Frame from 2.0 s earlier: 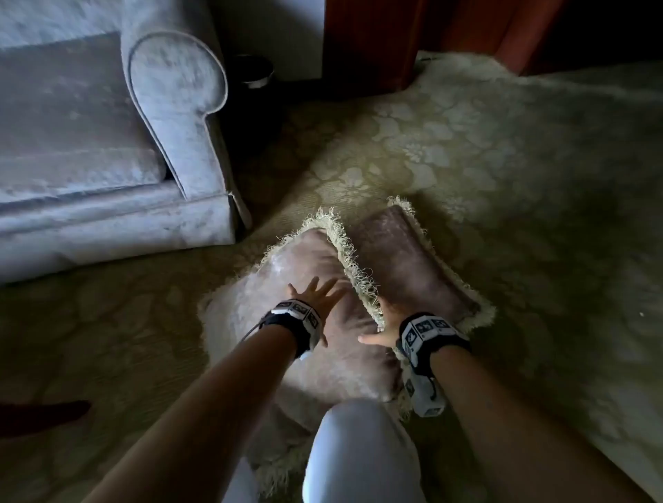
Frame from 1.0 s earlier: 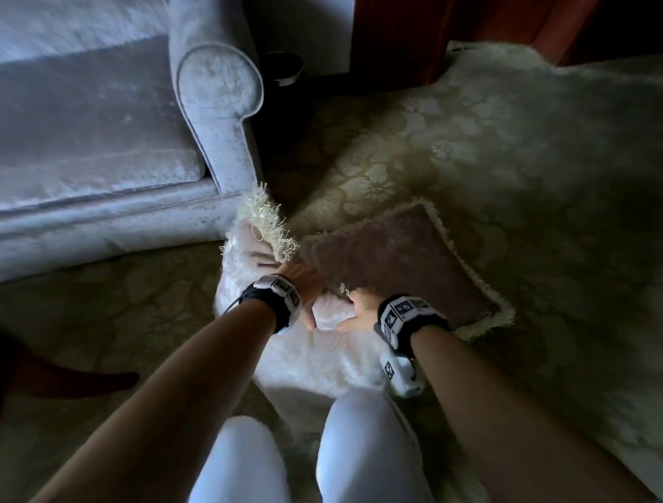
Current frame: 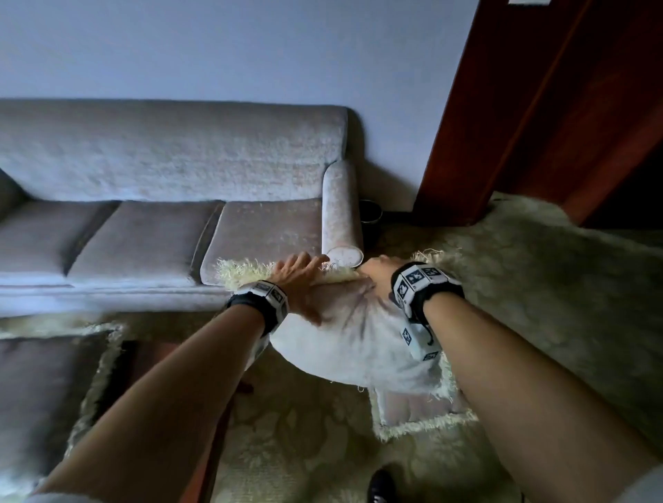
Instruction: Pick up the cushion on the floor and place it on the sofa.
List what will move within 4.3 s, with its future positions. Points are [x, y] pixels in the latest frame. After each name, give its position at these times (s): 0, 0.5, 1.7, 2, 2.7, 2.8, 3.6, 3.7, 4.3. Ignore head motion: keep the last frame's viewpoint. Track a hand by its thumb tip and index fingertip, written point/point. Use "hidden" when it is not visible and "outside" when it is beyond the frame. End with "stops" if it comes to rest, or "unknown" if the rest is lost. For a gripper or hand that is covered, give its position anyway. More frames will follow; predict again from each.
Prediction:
light beige fringed cushion: [347, 327] [336, 285] [254, 170] [256, 159] [262, 140] [263, 140] [265, 142] [265, 144] [272, 144]
left hand: [320, 327]/[324, 264] [300, 271]/[289, 257] [231, 151]/[221, 141] [236, 142]/[226, 134] [246, 134]/[237, 128] [247, 133]/[238, 127] [252, 138]/[246, 133] [255, 140]/[247, 136] [262, 136]/[258, 132]
right hand: [366, 295]/[362, 285] [357, 249]/[354, 237] [275, 139]/[276, 133] [275, 133]/[272, 132] [283, 120]/[281, 118] [284, 122]/[282, 119] [284, 129]/[279, 130] [286, 131]/[280, 133] [297, 129]/[291, 127]

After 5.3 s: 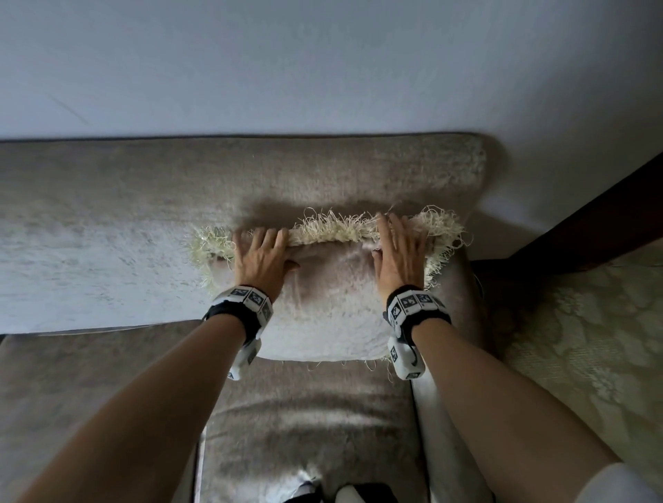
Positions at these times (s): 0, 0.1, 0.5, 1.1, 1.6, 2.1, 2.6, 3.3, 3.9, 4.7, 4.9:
light beige fringed cushion: [327, 292] [328, 293] [327, 297] [323, 297] [323, 297] [323, 297] [323, 297] [323, 297] [323, 297] [321, 307] [322, 306]
left hand: [297, 267]/[283, 236] [293, 267]/[278, 250] [292, 256]/[289, 256] [320, 315]/[326, 275] [309, 318]/[278, 259] [283, 315]/[261, 272] [300, 346]/[301, 301] [305, 353]/[294, 329] [294, 344]/[275, 304] [261, 307]/[239, 260] [255, 295]/[240, 276]
right hand: [379, 254]/[382, 213] [377, 263]/[381, 223] [380, 270]/[377, 230] [329, 317]/[332, 268] [359, 289]/[399, 256] [385, 303]/[409, 266] [362, 340]/[360, 289] [353, 341]/[363, 327] [362, 342]/[364, 295] [379, 278]/[392, 245] [384, 264]/[393, 246]

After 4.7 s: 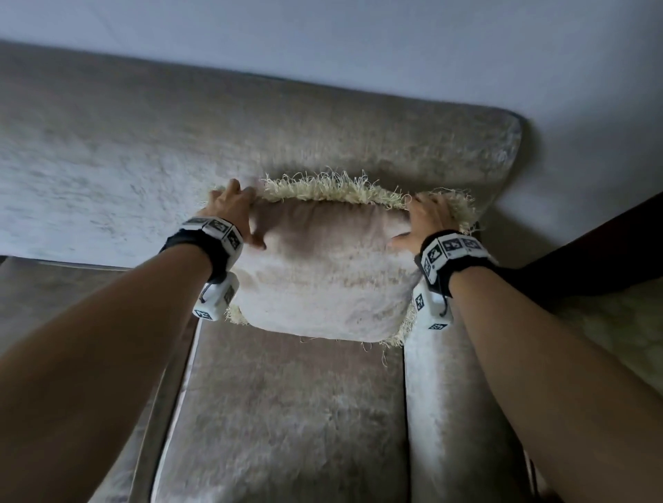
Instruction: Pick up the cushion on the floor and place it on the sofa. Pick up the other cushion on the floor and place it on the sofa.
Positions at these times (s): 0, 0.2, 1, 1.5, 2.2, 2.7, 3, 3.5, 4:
light beige fringed cushion: [326, 264] [327, 265] [326, 259] [318, 248] stops
left hand: [266, 250]/[251, 200] [261, 236]/[249, 215] [250, 229]/[246, 179] [283, 240]/[274, 232] [246, 373]/[245, 365] outside outside outside outside
right hand: [392, 241]/[410, 210] [400, 227]/[411, 211] [420, 218]/[415, 179] [402, 242]/[402, 229] [362, 368]/[373, 324] outside outside outside outside

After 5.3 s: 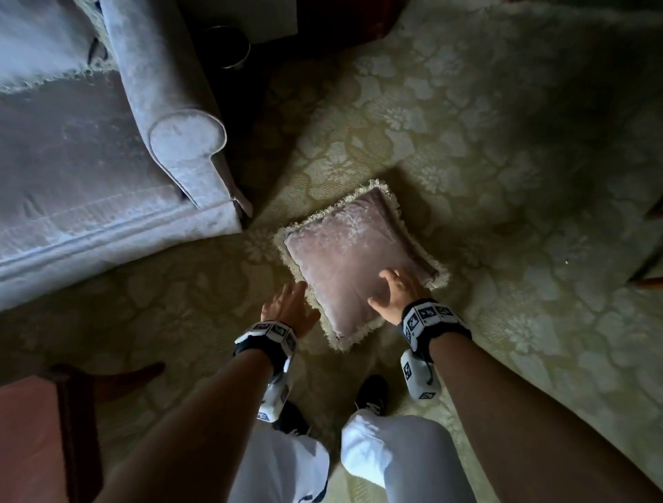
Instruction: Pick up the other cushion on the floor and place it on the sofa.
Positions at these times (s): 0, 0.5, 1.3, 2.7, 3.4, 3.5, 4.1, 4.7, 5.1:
pinkish-brown fringed cushion: [355, 261] [355, 261] [354, 266] [302, 236] outside outside outside outside outside
left hand: [318, 309]/[304, 283] [337, 286]/[317, 270] [345, 296]/[325, 301] [242, 256]/[218, 268] outside outside unknown
right hand: [370, 298]/[380, 277] [378, 268]/[398, 250] [391, 278]/[422, 266] [392, 193]/[401, 209] outside outside outside outside outside

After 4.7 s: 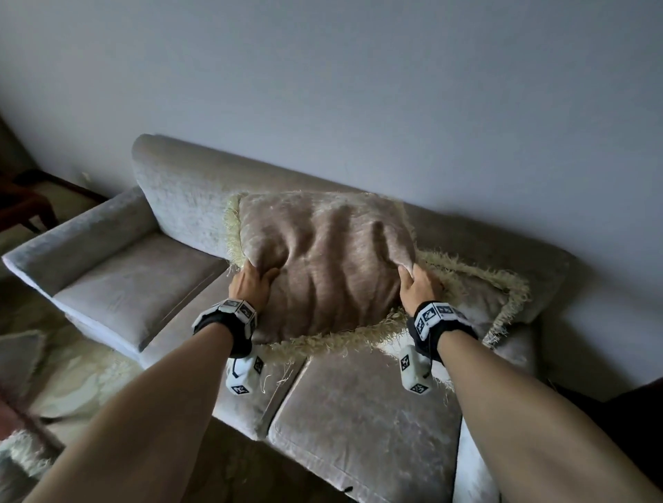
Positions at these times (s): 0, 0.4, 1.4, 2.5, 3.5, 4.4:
pinkish-brown fringed cushion: [323, 270] [324, 221] [301, 228] [300, 232] [294, 241] [307, 249]
left hand: [276, 270]/[256, 265] [283, 217]/[267, 213] [257, 227]/[255, 226] [274, 206]/[265, 210] [283, 228]/[284, 200] [288, 234]/[287, 221]
right hand: [403, 267]/[406, 275] [388, 226]/[392, 237] [323, 261]/[324, 269] [339, 240]/[361, 239] [326, 245]/[336, 228] [355, 245]/[356, 240]

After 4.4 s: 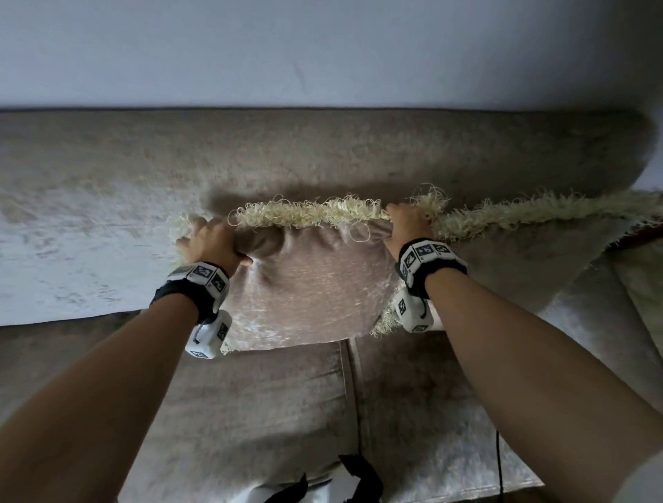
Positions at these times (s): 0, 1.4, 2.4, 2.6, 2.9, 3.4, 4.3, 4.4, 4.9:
pinkish-brown fringed cushion: [311, 278] [296, 288] [296, 288] [296, 288] [296, 286] [301, 279] [310, 282] stops
left hand: [253, 262]/[230, 235] [270, 359]/[289, 315] [233, 316]/[195, 274] [264, 261]/[229, 198] [222, 266]/[208, 236] [212, 251]/[199, 238] [289, 310]/[292, 256] [253, 298]/[250, 249] [216, 387]/[212, 389]
right hand: [393, 233]/[390, 223] [326, 330]/[324, 308] [383, 269]/[398, 255] [336, 245]/[353, 192] [370, 252]/[380, 222] [381, 222]/[390, 219] [337, 305]/[341, 251] [376, 290]/[387, 242] [425, 343]/[431, 334]

